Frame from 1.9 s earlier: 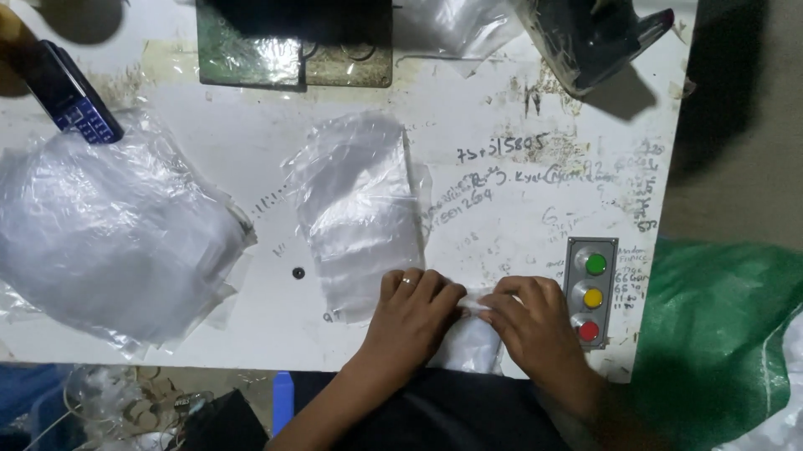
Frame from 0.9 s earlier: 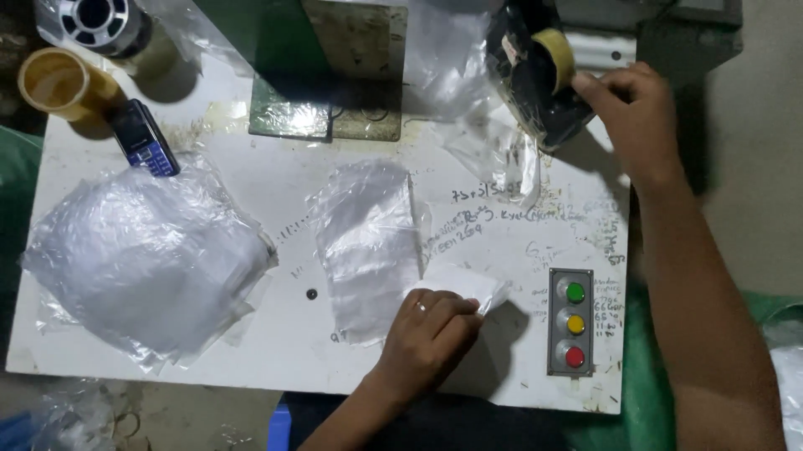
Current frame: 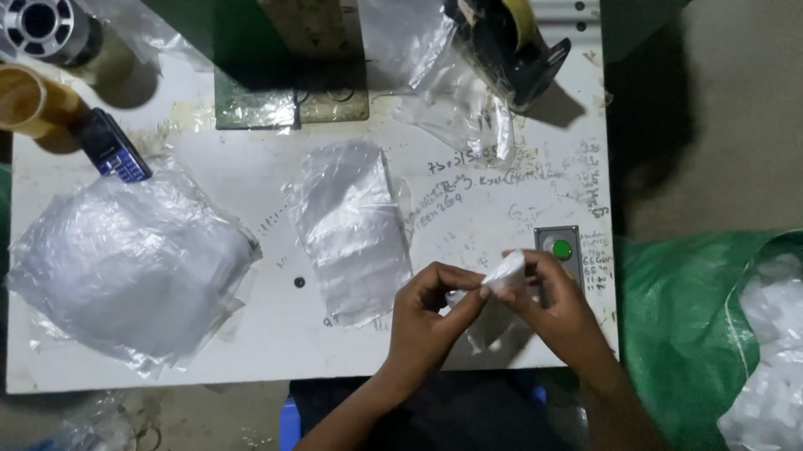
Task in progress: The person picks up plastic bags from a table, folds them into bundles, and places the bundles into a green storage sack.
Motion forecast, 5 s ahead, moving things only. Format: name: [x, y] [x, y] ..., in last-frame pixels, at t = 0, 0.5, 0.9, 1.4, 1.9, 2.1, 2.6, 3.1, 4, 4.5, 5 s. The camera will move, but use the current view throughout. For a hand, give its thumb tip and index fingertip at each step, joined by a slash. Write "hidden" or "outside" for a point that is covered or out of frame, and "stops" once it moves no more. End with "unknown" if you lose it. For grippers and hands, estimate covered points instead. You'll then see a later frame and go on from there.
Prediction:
stack of clear plastic bags: [351, 233] [351, 233] [370, 221] [445, 384] [438, 359] [448, 299] [462, 276] [456, 290] [418, 294] [396, 306] [422, 263]
loose clear plastic bag: [462, 125] [462, 125] [451, 110] hidden hidden hidden hidden hidden hidden hidden hidden
clear plastic wrapper bag: hidden hidden hidden hidden hidden hidden hidden [181, 283] [325, 279] [364, 252] [432, 254]
left hand: [485, 291]/[479, 285] [309, 246]/[296, 246] [357, 221]/[333, 222] [395, 409]/[417, 374] [400, 341]/[376, 366] [388, 316]/[360, 286] [263, 301]/[264, 304] [211, 295]/[179, 291] [351, 281]/[355, 289] [382, 276]/[372, 272] [434, 277]/[428, 258]
right hand: [500, 291]/[509, 268] [644, 291]/[651, 283] [456, 148]/[476, 116] [474, 369]/[453, 355] [441, 417]/[426, 342] [439, 313]/[437, 300] [424, 302]/[431, 280] [426, 296]/[439, 270] [402, 311]/[404, 292] [395, 295]/[400, 262] [459, 258]/[445, 246]

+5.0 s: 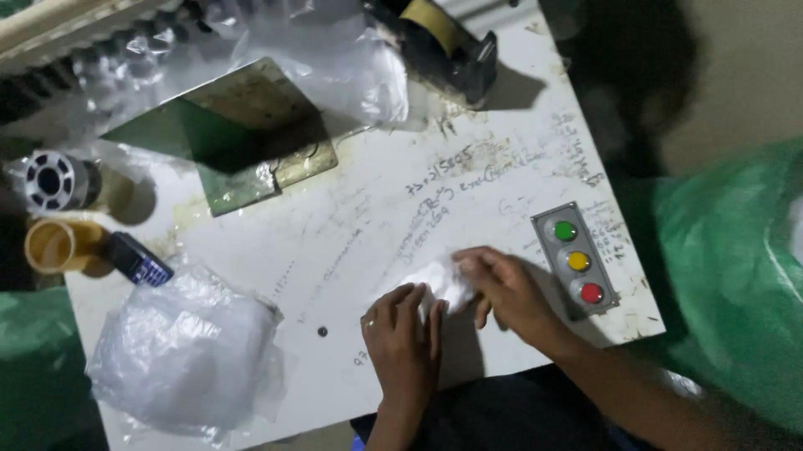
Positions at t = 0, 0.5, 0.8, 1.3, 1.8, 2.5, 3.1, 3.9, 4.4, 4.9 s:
stack of clear plastic bags: [433, 288] [417, 297] [404, 315] [405, 322] [419, 352] [368, 342] [372, 319] [426, 334] [417, 336] hidden
clear plastic wrapper bag: [433, 283] [419, 281] [398, 291] [402, 310] [417, 345] [368, 342] [372, 319] [426, 334] [417, 336] hidden
left hand: [438, 307]/[426, 291] [410, 304]/[392, 282] [391, 303]/[381, 284] [391, 319]/[381, 314] [399, 338]/[395, 337] [364, 357]/[353, 362] [392, 346]/[381, 355] [415, 344]/[404, 353] [394, 335]/[386, 318] [410, 323]/[407, 309]
right hand: [461, 278]/[449, 267] [431, 297]/[429, 278] [422, 356]/[404, 318] [424, 358]/[398, 325] [429, 335]/[422, 319] [446, 214]/[451, 200] [510, 81]/[516, 94] [428, 326]/[470, 349] [426, 323]/[439, 288] unknown

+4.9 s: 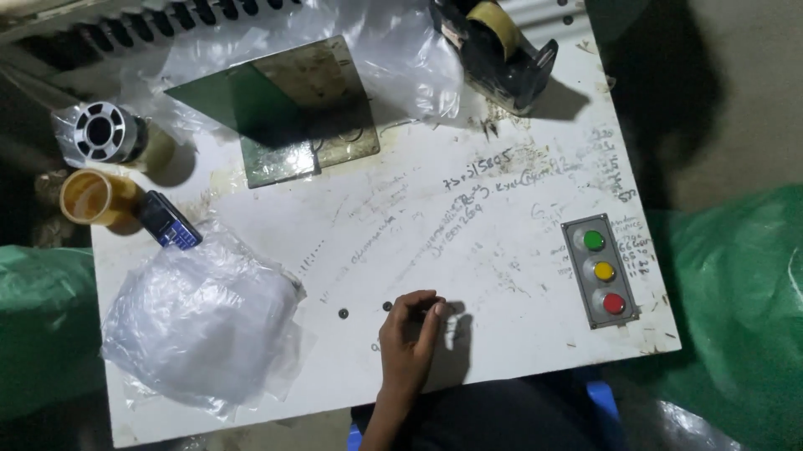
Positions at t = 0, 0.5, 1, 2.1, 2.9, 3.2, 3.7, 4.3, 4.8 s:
stack of clear plastic bags: hidden hidden [403, 70] [403, 70] [403, 70] [403, 70] [403, 70] [403, 70] [390, 56]
left hand: [438, 308]/[435, 295] [444, 303]/[442, 293] [448, 320]/[441, 303] [405, 297]/[404, 284] [406, 298]/[407, 285] [406, 299]/[407, 284] [405, 300]/[407, 285] [255, 208]/[285, 193] [152, 43]/[192, 85]

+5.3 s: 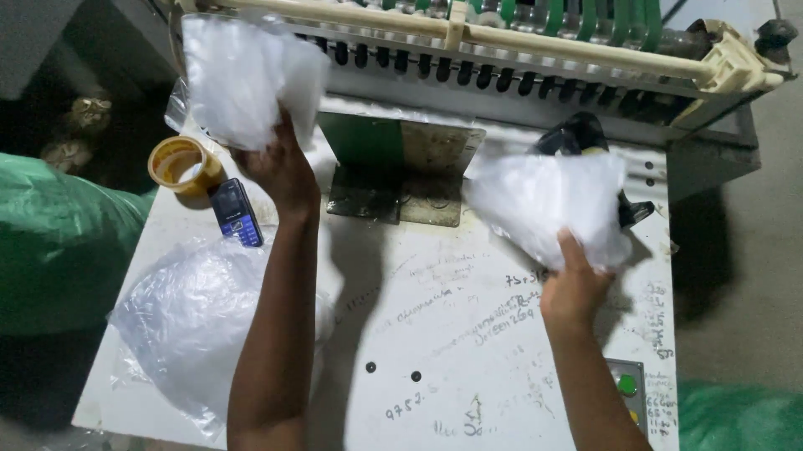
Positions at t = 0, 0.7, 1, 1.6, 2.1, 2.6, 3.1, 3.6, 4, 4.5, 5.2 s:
stack of clear plastic bags: [552, 207] [601, 395] [568, 417] outside outside [574, 419] [563, 407] outside [544, 428] [542, 435] [540, 447]
stack of clear plastic bags: [251, 81] [459, 339] [436, 339] stops
clear plastic wrapper bag: hidden hidden hidden hidden hidden hidden hidden hidden hidden [319, 388] [459, 432]
left hand: [285, 110]/[221, 110] [520, 432]/[466, 318] [534, 403]/[515, 376] outside outside [567, 448]/[560, 438] [517, 425]/[469, 363] [507, 431]/[515, 394] outside [353, 404]/[305, 401] [438, 393]/[443, 412]
right hand: [561, 233]/[606, 226] [635, 414]/[605, 360] [658, 423]/[594, 344] outside outside [579, 442]/[583, 413] [565, 423]/[574, 407] outside/[503, 423] [536, 433]/[535, 403] [529, 430]/[538, 401] [527, 444]/[530, 423]

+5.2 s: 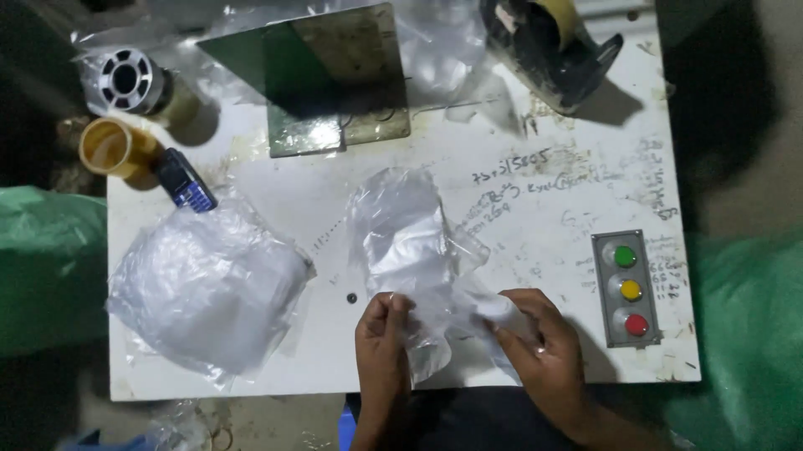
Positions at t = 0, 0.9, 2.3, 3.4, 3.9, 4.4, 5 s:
stack of clear plastic bags: [502, 323] [480, 312] [525, 258] [520, 325] [513, 332] [508, 334] [498, 263]
clear plastic wrapper bag: [429, 328] [479, 303] [543, 254] [520, 318] [513, 327] [508, 334] [498, 263]
left hand: [399, 296]/[413, 314] [479, 278]/[471, 281] [539, 291]/[533, 240] [498, 303]/[501, 296] [498, 311]/[492, 306] [489, 296]/[481, 299] [513, 288]/[500, 300]
right hand: [497, 325]/[497, 304] [479, 343]/[464, 301] [566, 273]/[574, 255] [534, 321]/[553, 266] [526, 331]/[524, 308] [518, 318]/[523, 296] [620, 64]/[641, 43]

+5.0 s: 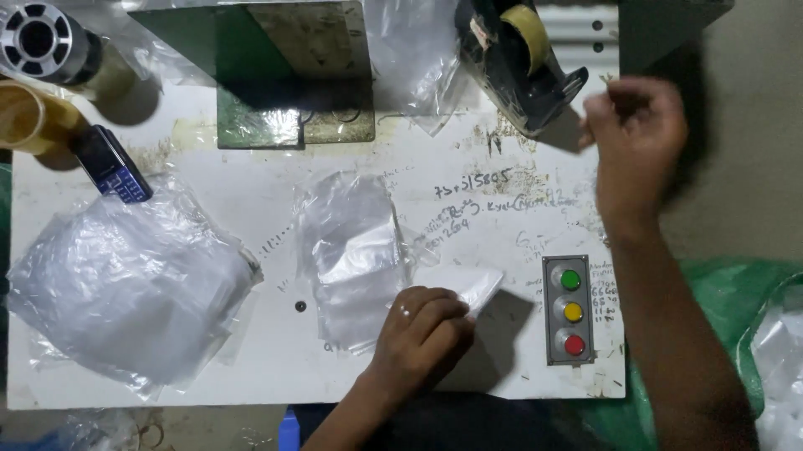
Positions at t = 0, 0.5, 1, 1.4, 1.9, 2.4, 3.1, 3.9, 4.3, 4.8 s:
stack of clear plastic bags: [459, 291] [461, 300] [503, 319] [721, 327] hidden hidden hidden hidden hidden hidden
stack of clear plastic bags: [351, 261] [351, 261] [351, 261] [351, 261] [361, 257] [444, 396] [445, 396] [410, 373] [411, 320] [470, 309]
clear plastic wrapper bag: [459, 291] [461, 300] [503, 319] [721, 327] hidden hidden hidden hidden hidden hidden
left hand: [472, 317]/[458, 329] [480, 324]/[471, 337] [499, 339]/[489, 343] [421, 312]/[417, 307] [347, 249]/[313, 254] outside outside/[429, 400] [395, 393]/[376, 375] [393, 317]/[402, 307] [218, 326]/[221, 322]
right hand: [591, 102]/[612, 86] [580, 126]/[589, 143] [505, 319]/[509, 337] [572, 339]/[574, 329] [532, 315]/[538, 294] [472, 415]/[453, 401] [453, 347]/[446, 345] [522, 404]/[440, 354] [441, 352]/[429, 316] [456, 321]/[454, 307]

